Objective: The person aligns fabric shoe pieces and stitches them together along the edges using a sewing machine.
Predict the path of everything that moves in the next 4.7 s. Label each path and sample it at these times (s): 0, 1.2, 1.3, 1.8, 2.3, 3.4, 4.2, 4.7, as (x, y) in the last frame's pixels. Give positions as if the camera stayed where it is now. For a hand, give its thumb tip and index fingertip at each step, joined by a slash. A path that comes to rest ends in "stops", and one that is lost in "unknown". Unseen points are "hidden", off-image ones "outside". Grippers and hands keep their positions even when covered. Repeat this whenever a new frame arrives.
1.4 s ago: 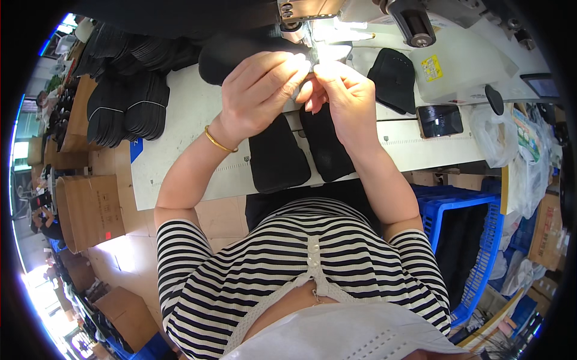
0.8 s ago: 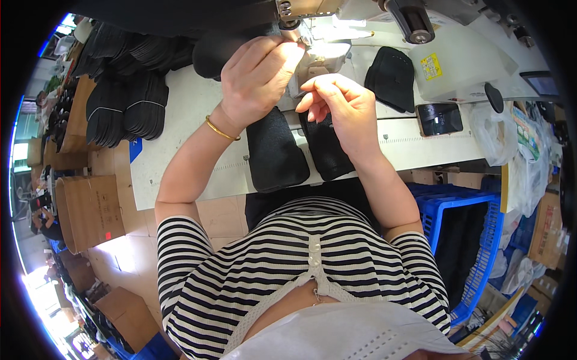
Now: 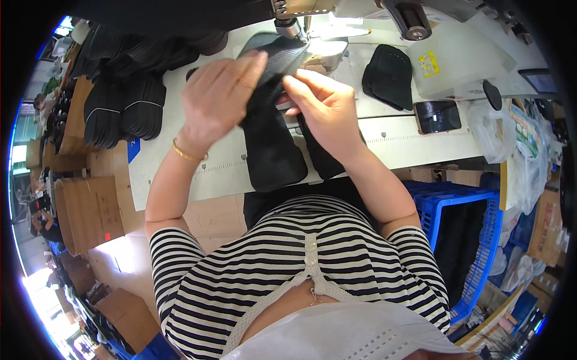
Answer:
black fabric shoe piece: (269, 67) (269, 47) (267, 45) (275, 54) hidden hidden hidden hidden
black fabric shoe piece: (273, 151) (273, 151) (273, 151) (273, 151) (273, 151) (264, 109) (275, 66) (276, 60)
black mesh shoe piece: (323, 155) (323, 155) (323, 155) (331, 126) (331, 128) (303, 101) hidden hidden
left hand: (242, 80)/(264, 56) (291, 73)/(304, 56) (289, 75)/(303, 59) (266, 19)/(266, 13) (271, 132)/(260, 101) (253, 91)/(244, 80) (268, 31)/(266, 22) (258, 37)/(257, 18)
right hand: (293, 79)/(281, 81) (309, 70)/(296, 71) (308, 74)/(295, 73) (338, 135)/(360, 106) (343, 130)/(357, 110) (319, 137)/(324, 131) (324, 77)/(314, 78) (315, 72)/(309, 73)

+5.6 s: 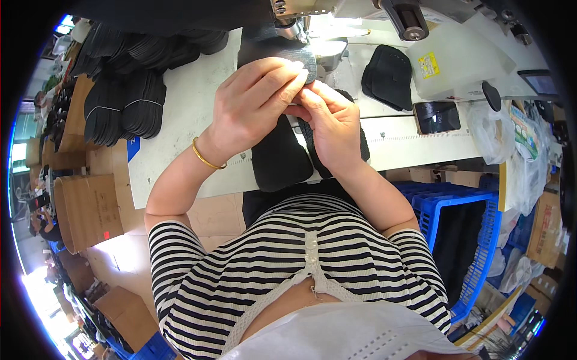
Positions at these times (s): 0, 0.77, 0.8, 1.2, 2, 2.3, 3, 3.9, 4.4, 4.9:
black fabric shoe piece: (275, 52) (263, 37) (262, 37) (257, 34) (250, 53) (242, 61) (266, 74) (234, 50) (218, 48) (249, 33)
left hand: (287, 94)/(300, 74) (275, 73)/(295, 55) (276, 72)/(295, 54) (287, 70)/(291, 56) (255, 74)/(286, 54) (283, 89)/(301, 60) (284, 115)/(304, 104) (280, 70)/(294, 62) (282, 58)/(293, 47) (268, 70)/(286, 45)
right hand: (307, 91)/(290, 79) (296, 81)/(285, 57) (296, 81)/(287, 56) (291, 83)/(286, 52) (286, 88)/(275, 61) (303, 93)/(292, 69) (311, 110)/(302, 112) (315, 66)/(299, 74) (317, 79)/(300, 85) (312, 86)/(296, 92)

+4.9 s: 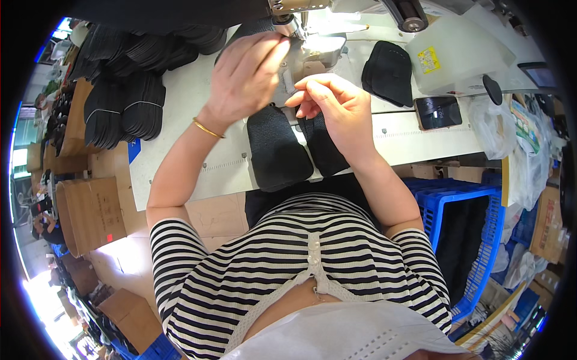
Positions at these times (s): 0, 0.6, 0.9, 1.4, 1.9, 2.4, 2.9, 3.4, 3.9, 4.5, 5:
black fabric shoe piece: (248, 31) (265, 51) (269, 64) (266, 46) (269, 40) hidden hidden hidden hidden hidden hidden
black fabric shoe piece: (278, 148) (278, 148) (278, 148) (278, 148) (278, 148) (278, 148) (275, 151) (241, 112) (257, 107) (273, 62) (275, 59)
black mesh shoe piece: (323, 142) (323, 142) (323, 142) (323, 142) (323, 142) (323, 123) (333, 126) (299, 97) hidden hidden hidden
left hand: (268, 68)/(285, 42) (275, 89)/(295, 68) (274, 105)/(299, 84) (285, 82)/(301, 64) (293, 75)/(306, 57) (235, 19)/(228, 13) (284, 138)/(269, 112) (247, 91)/(239, 78) (253, 87)/(239, 72) (243, 27)/(247, 25) (265, 29)/(242, 5)
right hand: (312, 83)/(297, 89) (292, 88)/(281, 82) (303, 91)/(292, 87) (314, 76)/(301, 75) (314, 73)/(302, 73) (325, 134)/(355, 99) (356, 126)/(364, 105) (313, 124)/(311, 119) (319, 128)/(322, 114) (318, 72)/(304, 79) (306, 77)/(300, 70)

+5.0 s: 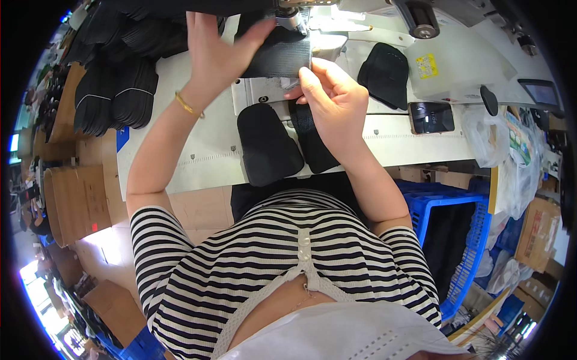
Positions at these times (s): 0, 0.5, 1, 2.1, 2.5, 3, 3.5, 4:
black fabric shoe piece: (278, 52) (282, 50) (287, 65) (277, 24) (274, 13) (278, 36) (247, 49) (269, 67)
left hand: (267, 22)/outside (274, 75)/(288, 59) (270, 72)/(290, 57) (276, 66)/(291, 45) (277, 60)/(297, 43) (253, 44)/(273, 25) (278, 80)/(304, 54) (278, 111)/(296, 95)
right hand: (303, 73)/(298, 65) (309, 85)/(293, 66) (305, 92)/(293, 65) (293, 87)/(285, 51) (291, 90)/(288, 46) (298, 92)/(292, 59) (301, 95)/(292, 66) (308, 104)/(294, 110)

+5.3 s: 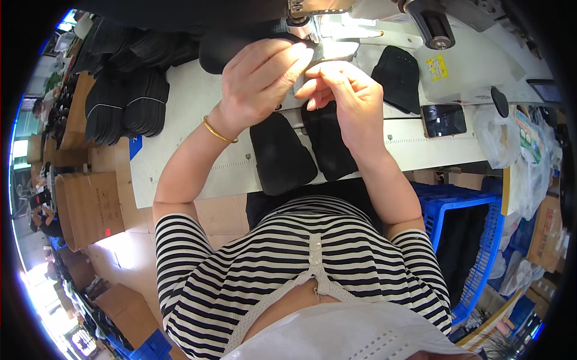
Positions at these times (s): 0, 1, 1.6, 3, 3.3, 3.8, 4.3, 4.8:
black fabric shoe piece: (234, 49) (253, 47) (275, 51) (290, 71) (275, 35) hidden hidden hidden
black fabric shoe piece: (281, 155) (281, 155) (281, 155) (281, 155) (281, 155) (281, 155) (271, 137) (269, 119)
black mesh shoe piece: (329, 142) (329, 142) (329, 142) (329, 142) (335, 135) (340, 134) (333, 98) (313, 112)
left hand: (287, 65)/(303, 55) (296, 65)/(307, 51) (246, 65)/(264, 40) (280, 80)/(266, 46) (268, 54)/(268, 31) (287, 142)/(266, 112) (271, 124)/(272, 105) (261, 105)/(251, 89)
right hand: (325, 69)/(309, 75) (318, 93)/(302, 98) (317, 96)/(304, 92) (341, 92)/(329, 81) (343, 137)/(365, 111) (349, 133)/(368, 107) (368, 107)/(361, 99) (329, 144)/(327, 136)

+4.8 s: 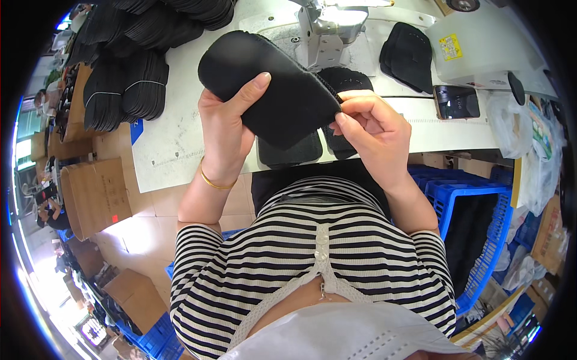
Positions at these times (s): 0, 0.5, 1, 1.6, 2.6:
black fabric shoe piece: (270, 90) (275, 49) (289, 31) (295, 22) outside
left hand: (262, 77)/(251, 61) (274, 35)/(265, 16) outside (304, 59)/(315, 41) (299, 30)/(307, 17)
right hand: (338, 119)/(336, 110) (337, 82)/(328, 75) (337, 50)/(329, 48) (327, 72)/(302, 50) (309, 59)/(296, 21)

